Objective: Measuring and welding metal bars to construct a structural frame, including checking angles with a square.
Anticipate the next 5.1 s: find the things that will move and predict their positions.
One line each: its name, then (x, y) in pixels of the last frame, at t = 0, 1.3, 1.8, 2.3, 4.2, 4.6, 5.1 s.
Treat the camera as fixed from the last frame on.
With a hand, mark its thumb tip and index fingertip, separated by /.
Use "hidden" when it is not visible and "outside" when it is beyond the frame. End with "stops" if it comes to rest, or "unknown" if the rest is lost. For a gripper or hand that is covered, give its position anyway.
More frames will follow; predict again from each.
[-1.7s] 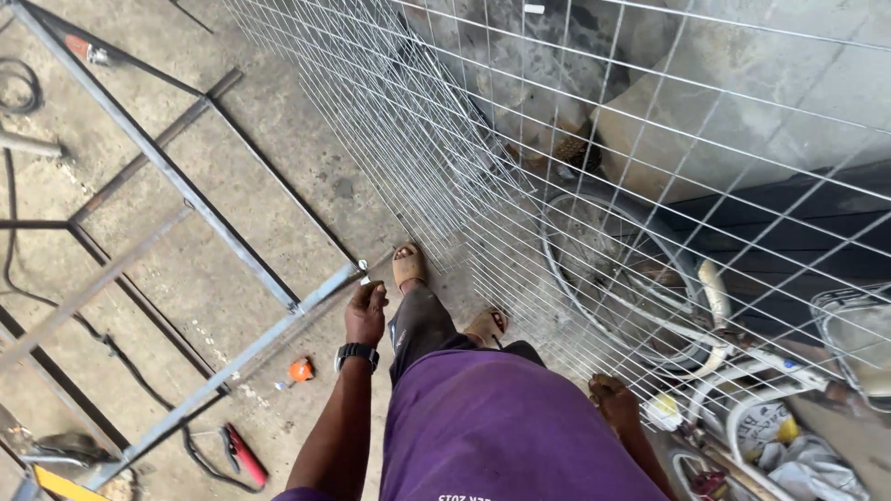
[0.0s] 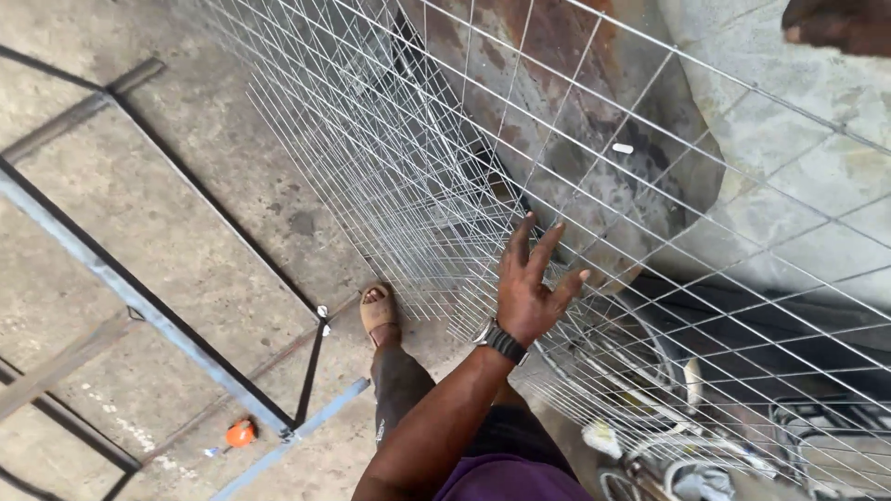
wire mesh panel: (640, 237) (639, 209) (598, 194) (619, 192) (633, 288) (596, 361) (596, 361)
left hand: (583, 274)/(559, 225) (589, 264)/(580, 229) (588, 246)/(576, 212) (598, 252)/(584, 212) (524, 365)/(517, 329) outside outside
right hand: (777, 44)/(774, 35) (681, 167)/(637, 134) unknown

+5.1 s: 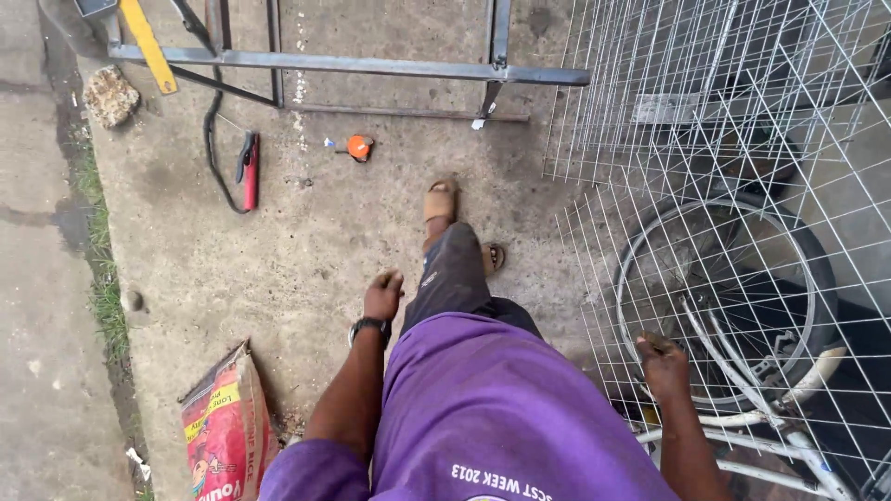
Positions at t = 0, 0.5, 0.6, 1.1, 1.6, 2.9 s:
left hand: (404, 272)/(398, 272) (339, 251)/(334, 250) (312, 250)/(308, 249) (301, 224)/(300, 222) (317, 282)/(314, 280) (347, 323)/(344, 318)
right hand: (632, 342)/(637, 344) (548, 326)/(556, 323) (524, 314)/(533, 311) (504, 327)/(513, 326) (527, 345)/(534, 342) (548, 346)/(552, 342)

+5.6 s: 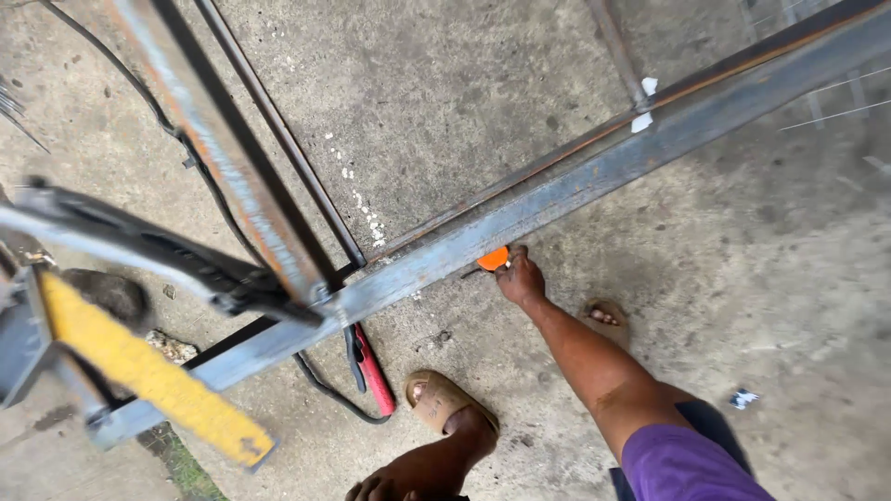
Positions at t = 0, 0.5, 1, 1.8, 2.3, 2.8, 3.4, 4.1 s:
welded steel bar frame: (334, 181) (334, 181) (334, 181) (313, 25) (324, 35) (320, 26) (327, 28) (329, 28)
small white chalk piece: (504, 260) (837, 473) hidden outside outside outside hidden hidden
left hand: (428, 490)/(404, 478) outside unknown
right hand: (499, 269)/(509, 262) (742, 411)/(736, 388) outside outside outside outside outside outside

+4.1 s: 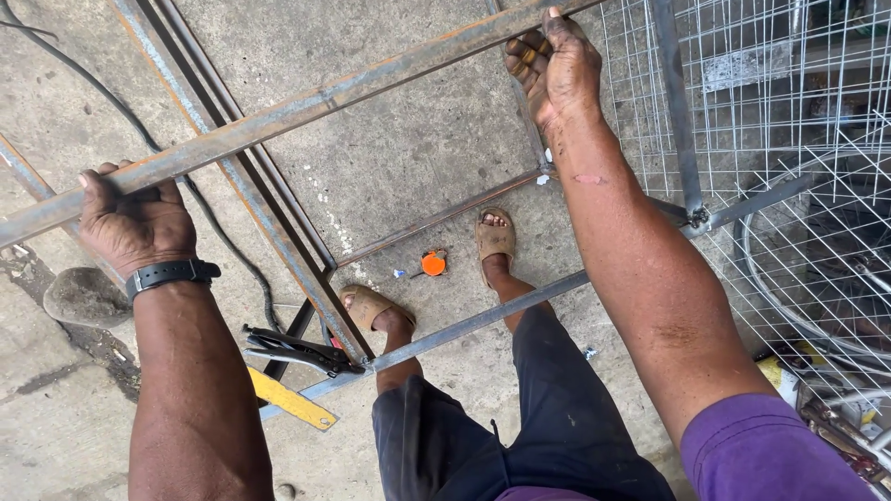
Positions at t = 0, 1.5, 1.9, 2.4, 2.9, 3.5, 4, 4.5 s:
welded steel bar frame: (334, 174) (334, 177) (332, 176) (329, 174) (330, 177) (359, 201) (378, 198) (378, 197)
small white chalk piece: hidden hidden hidden hidden hidden (498, 153) (379, 203) (389, 241)
left hand: (88, 169)/(94, 177) (92, 172)/(89, 179) (97, 177)/(96, 184) (91, 176)/(87, 182) (92, 175)/(93, 184) (120, 164)/(110, 165) (122, 160)/(121, 161) (119, 159)/(121, 161)
right hand: (549, 12)/(540, 23) (547, 13)/(538, 22) (549, 14)/(540, 20) (546, 14)/(538, 19) (543, 11)/(534, 17) (490, 158)/(517, 108) (378, 216)/(383, 198) (390, 255)/(389, 235)

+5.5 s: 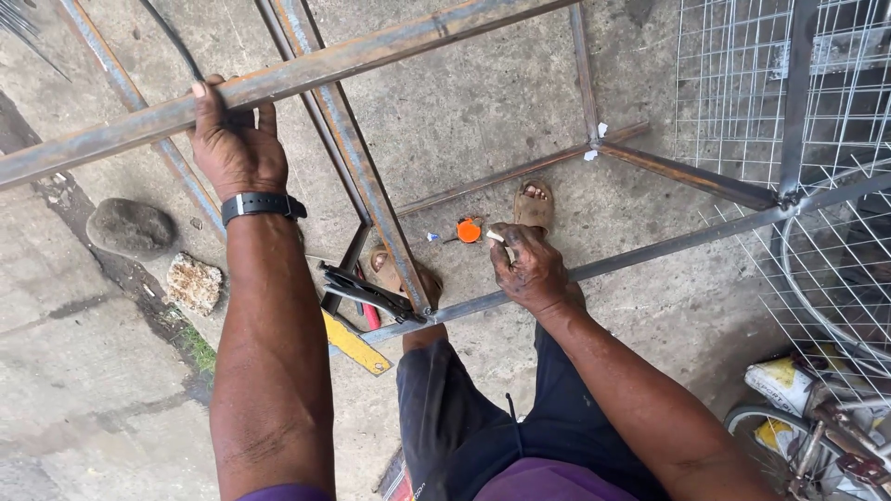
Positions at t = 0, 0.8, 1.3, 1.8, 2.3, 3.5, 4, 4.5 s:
welded steel bar frame: (397, 160) (404, 160) (401, 157) (396, 158) (430, 131) (397, 138) (398, 137) (430, 137)
small white chalk piece: (496, 237) (489, 236) (489, 234) (516, 204) hidden hidden hidden hidden
left hand: (198, 85)/(208, 83) (205, 79)/(219, 84) (201, 83)/(212, 83) (201, 88)/(211, 90) (197, 94)/(211, 100) (187, 115)/(191, 117) (187, 115)/(192, 118) (196, 116)/(198, 122)
right hand: (498, 240)/(493, 228) (492, 240)/(489, 231) (493, 239)/(489, 226) (516, 218)/(523, 202) outside unknown

